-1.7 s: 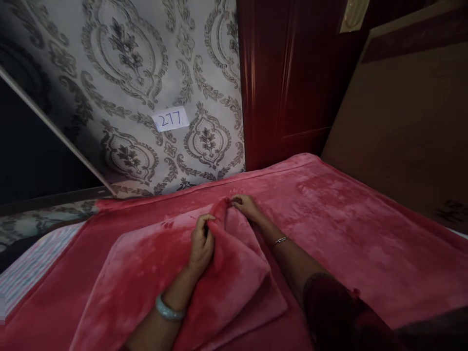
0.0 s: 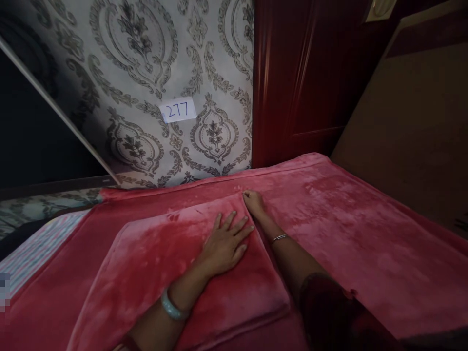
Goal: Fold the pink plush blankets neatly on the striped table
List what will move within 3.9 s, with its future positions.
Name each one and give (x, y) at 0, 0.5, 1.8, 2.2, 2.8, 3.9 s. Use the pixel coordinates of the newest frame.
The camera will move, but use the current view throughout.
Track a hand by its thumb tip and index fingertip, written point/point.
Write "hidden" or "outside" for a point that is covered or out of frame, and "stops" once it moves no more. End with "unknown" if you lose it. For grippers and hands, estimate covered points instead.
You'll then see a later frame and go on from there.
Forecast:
folded pink plush blanket: (183, 273) (183, 274) (202, 268) (194, 273) (200, 281) (193, 271)
left hand: (243, 246)/(255, 227) (243, 246)/(255, 228) (153, 245)/(148, 230) (130, 237)/(135, 234) (137, 233)/(139, 231) (126, 242)/(129, 237)
right hand: (242, 195)/(239, 200) (241, 197)/(238, 198) (225, 233)/(222, 215) (129, 281)/(128, 264) (146, 249)/(148, 232) (146, 250)/(146, 232)

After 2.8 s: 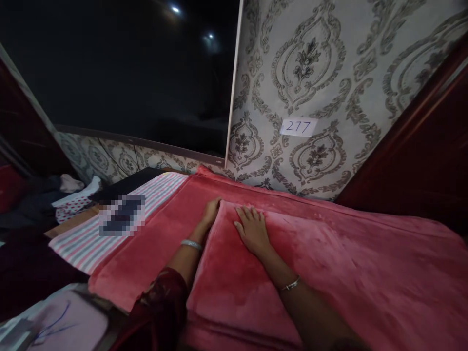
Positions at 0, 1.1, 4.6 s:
folded pink plush blanket: (272, 275) (271, 262) (290, 287)
left hand: (223, 205)/(224, 204) (223, 208)/(222, 205) (224, 289)/(209, 254)

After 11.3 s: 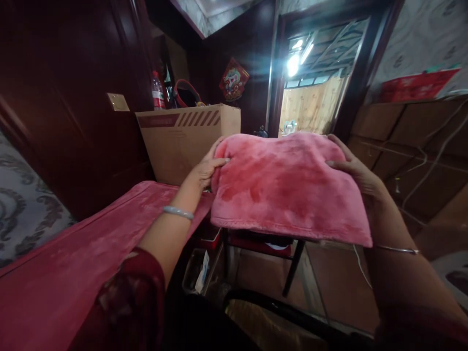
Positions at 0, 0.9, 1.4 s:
folded pink plush blanket: (287, 185) (284, 198) (285, 200)
left hand: (230, 163)/(223, 139) (239, 170)/(236, 163) (253, 213)/(262, 198)
right hand: (320, 163)/(323, 140) (317, 182)/(318, 167) (307, 186)/(303, 172)

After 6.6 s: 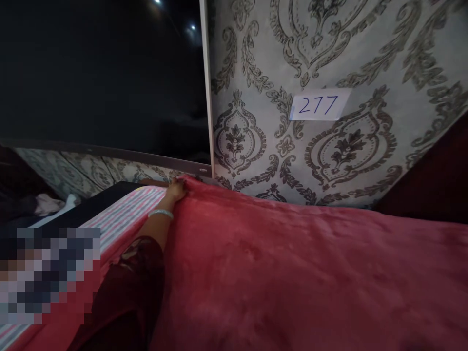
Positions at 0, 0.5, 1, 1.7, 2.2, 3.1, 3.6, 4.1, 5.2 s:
large pink plush blanket: (307, 278) (313, 287) (305, 312) (353, 292) (348, 285) (342, 275) (337, 275) (328, 280) (322, 279)
left hand: (186, 190)/(186, 183) (195, 190)/(194, 188) (244, 203)/(238, 195) (315, 234)/(308, 218) (312, 237)/(304, 220) (310, 237)/(302, 221) (311, 237)/(303, 221) stops

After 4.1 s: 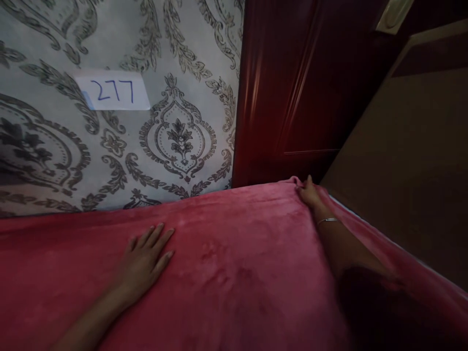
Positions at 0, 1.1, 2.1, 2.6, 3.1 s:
large pink plush blanket: (216, 273) (210, 276) (201, 282) (182, 291) (154, 302)
left hand: (170, 250)/(172, 230) (170, 247)/(172, 227) (169, 239)/(173, 222) (169, 253)/(177, 245) outside
right hand: (294, 183)/(299, 174) (346, 210)/(344, 207) (430, 258)/(424, 269) outside outside

